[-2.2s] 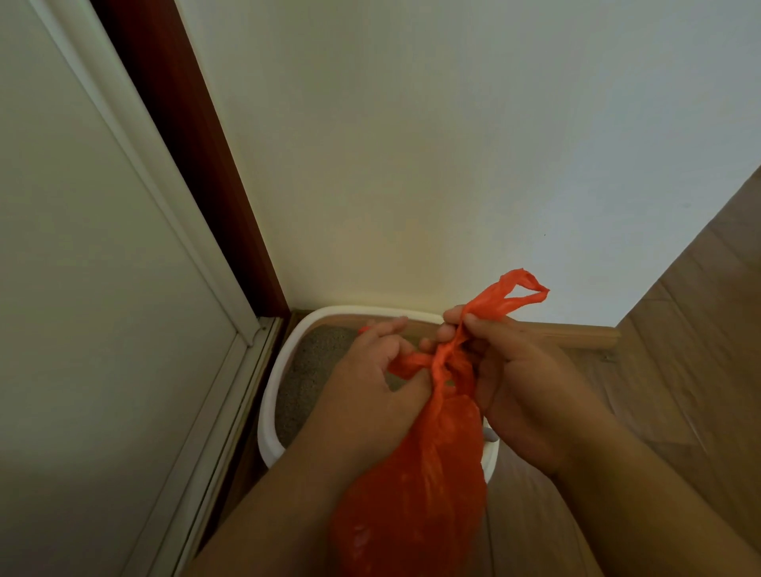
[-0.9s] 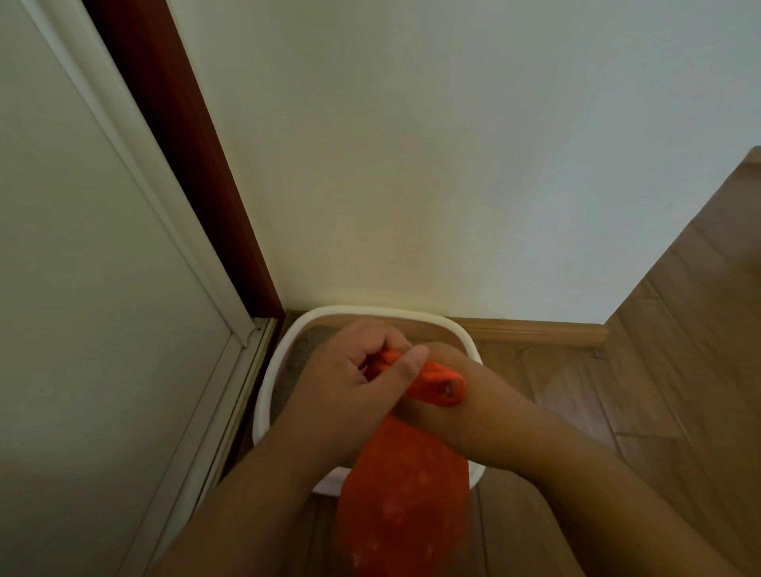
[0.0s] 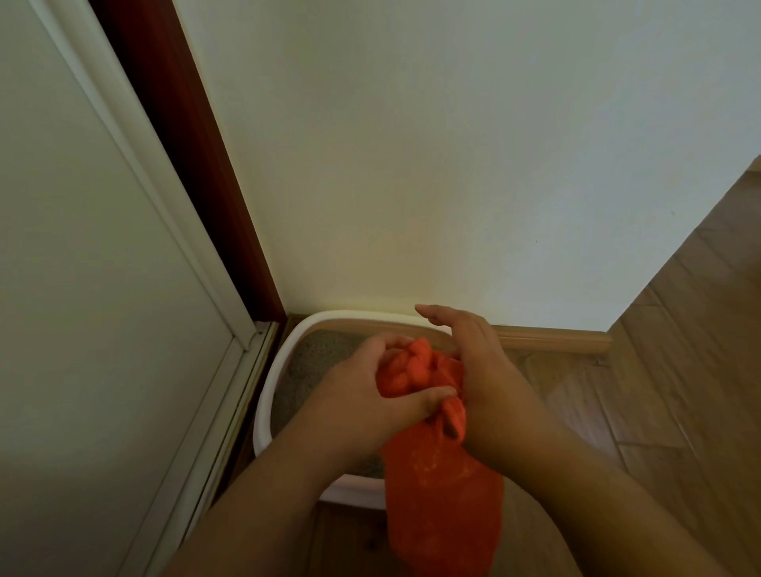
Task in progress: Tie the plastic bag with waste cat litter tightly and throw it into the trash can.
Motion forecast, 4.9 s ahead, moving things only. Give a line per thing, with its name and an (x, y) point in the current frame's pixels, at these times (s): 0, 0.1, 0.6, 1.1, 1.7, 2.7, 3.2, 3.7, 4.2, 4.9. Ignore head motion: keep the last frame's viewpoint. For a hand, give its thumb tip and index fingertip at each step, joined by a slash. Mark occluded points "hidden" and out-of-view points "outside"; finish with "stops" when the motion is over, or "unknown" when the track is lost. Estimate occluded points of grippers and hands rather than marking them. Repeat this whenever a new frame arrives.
red plastic bag of waste litter: (440, 476) (446, 475) (439, 482) (454, 503) (465, 503) (467, 428) hidden hidden hidden hidden
left hand: (455, 390)/(424, 338) (444, 395)/(414, 341) (442, 380)/(411, 320) (432, 393)/(437, 362) (442, 406)/(439, 369) (432, 321)/(428, 313) outside unknown
right hand: (404, 407)/(414, 306) (408, 420)/(406, 307) (407, 350)/(400, 297) (397, 356)/(408, 330) (420, 359)/(419, 354) (412, 304)/(417, 273) unknown

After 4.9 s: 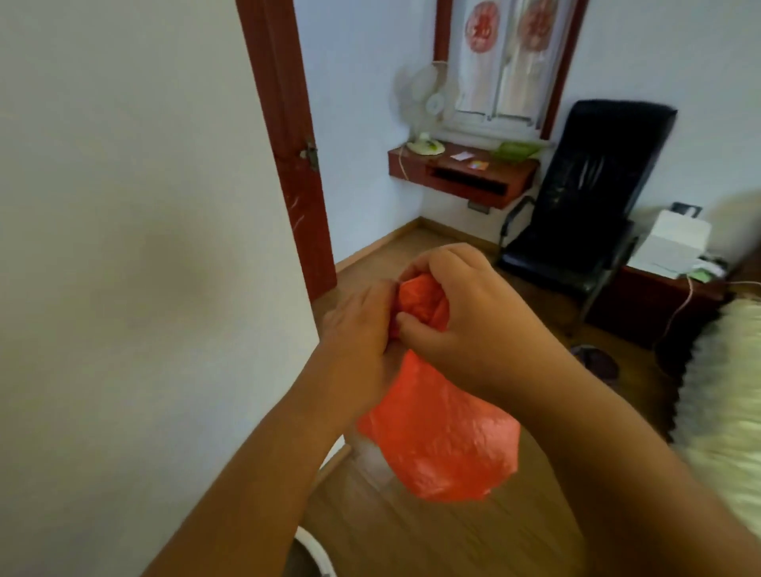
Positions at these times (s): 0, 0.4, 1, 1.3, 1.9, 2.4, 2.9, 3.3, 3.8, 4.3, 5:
red plastic bag of waste litter: (438, 419) (506, 508) (684, 470) (735, 426) (653, 282) (650, 248) (680, 226) (669, 225) (660, 260) (627, 321) (603, 345)
left hand: (417, 316)/(412, 296) (506, 402)/(512, 379) (698, 393)/(679, 348) (731, 387)/(703, 324) (669, 272)/(670, 251) (659, 239)/(663, 225) (680, 221)/(677, 210) (675, 224)/(671, 217) (670, 263)/(665, 251) (628, 323)/(623, 316) (607, 343)/(604, 345)
right hand: (393, 318)/(399, 284) (491, 389)/(505, 354) (665, 363)/(674, 330) (697, 337)/(701, 306) (659, 246)/(671, 229) (652, 218)/(664, 205) (673, 202)/(679, 193) (668, 205)/(673, 198) (662, 245)/(665, 240) (632, 309)/(631, 306) (608, 339)/(607, 337)

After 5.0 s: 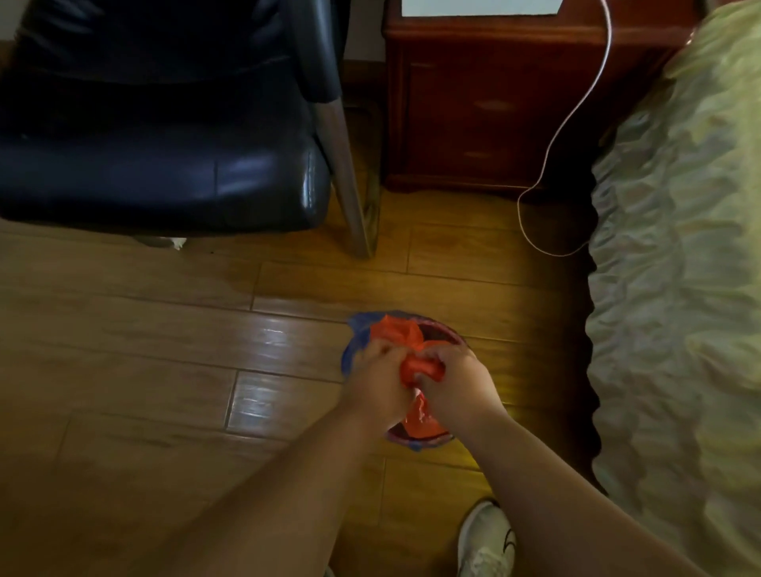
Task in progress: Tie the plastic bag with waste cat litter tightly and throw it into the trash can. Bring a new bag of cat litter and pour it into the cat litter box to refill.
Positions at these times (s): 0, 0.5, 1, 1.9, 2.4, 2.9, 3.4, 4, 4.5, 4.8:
red plastic bag of waste litter: (414, 383) (433, 393) (422, 370) (439, 418) (439, 418) hidden hidden hidden hidden hidden
left hand: (419, 385)/(417, 369) (429, 401)/(424, 389) (417, 400)/(417, 379) (440, 360)/(436, 344) unknown
right hand: (417, 374)/(416, 352) (458, 398)/(439, 380) (421, 408)/(424, 384) (466, 356)/(477, 343) unknown

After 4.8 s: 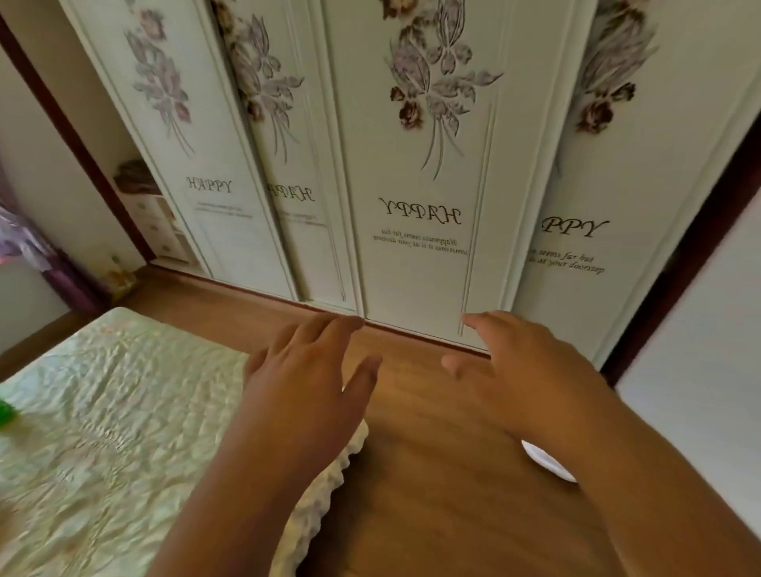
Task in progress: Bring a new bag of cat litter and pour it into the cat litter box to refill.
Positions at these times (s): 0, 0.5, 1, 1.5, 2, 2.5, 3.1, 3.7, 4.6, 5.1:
left hand: (378, 348)/(364, 308) (341, 246)/(344, 224) (378, 198)/(378, 184) (373, 158)/(362, 155) (313, 145)/(300, 143) (264, 141)/(250, 140) (238, 133)/(222, 133) (171, 127)/(158, 127) (103, 127)/(91, 133) (60, 129)/(51, 130)
right hand: (444, 350)/(460, 304) (392, 253)/(418, 225) (416, 203)/(436, 187) (405, 157)/(411, 148) (344, 144)/(345, 137) (284, 134)/(281, 128) (243, 131)/(233, 128) (185, 128)/(179, 124) (115, 132)/(108, 130) (81, 128)/(80, 124)

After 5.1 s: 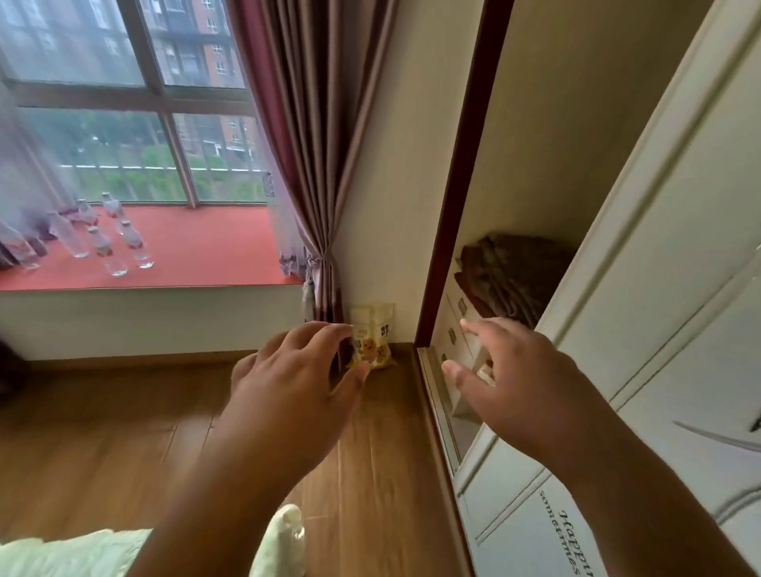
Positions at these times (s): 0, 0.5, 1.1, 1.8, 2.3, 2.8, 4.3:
left hand: (366, 355)/(354, 315) (317, 261)/(311, 241) (350, 187)/(340, 175) (371, 165)/(371, 160) (368, 185)/(365, 183) (374, 231)/(370, 240) (368, 294)/(363, 286)
right hand: (446, 356)/(460, 312) (377, 259)/(389, 234) (379, 182)/(384, 169) (395, 174)/(407, 171) (390, 182)/(395, 180) (389, 235)/(391, 235) (380, 286)/(380, 288)

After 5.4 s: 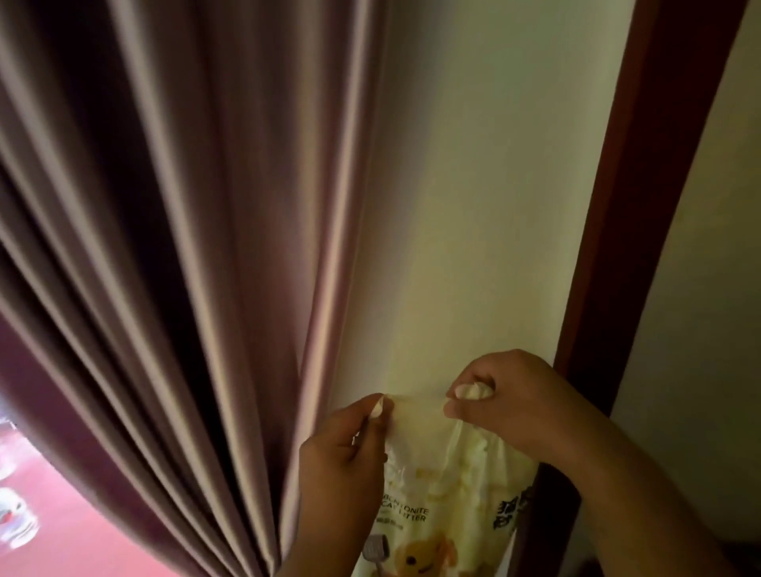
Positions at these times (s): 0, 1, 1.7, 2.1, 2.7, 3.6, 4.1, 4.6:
yellow and white cat litter bag: (442, 506) outside hidden hidden hidden hidden hidden hidden
left hand: (380, 405)/(388, 394) (419, 464)/(429, 465) unknown
right hand: (441, 404)/(447, 396) (455, 550)/(486, 535) unknown

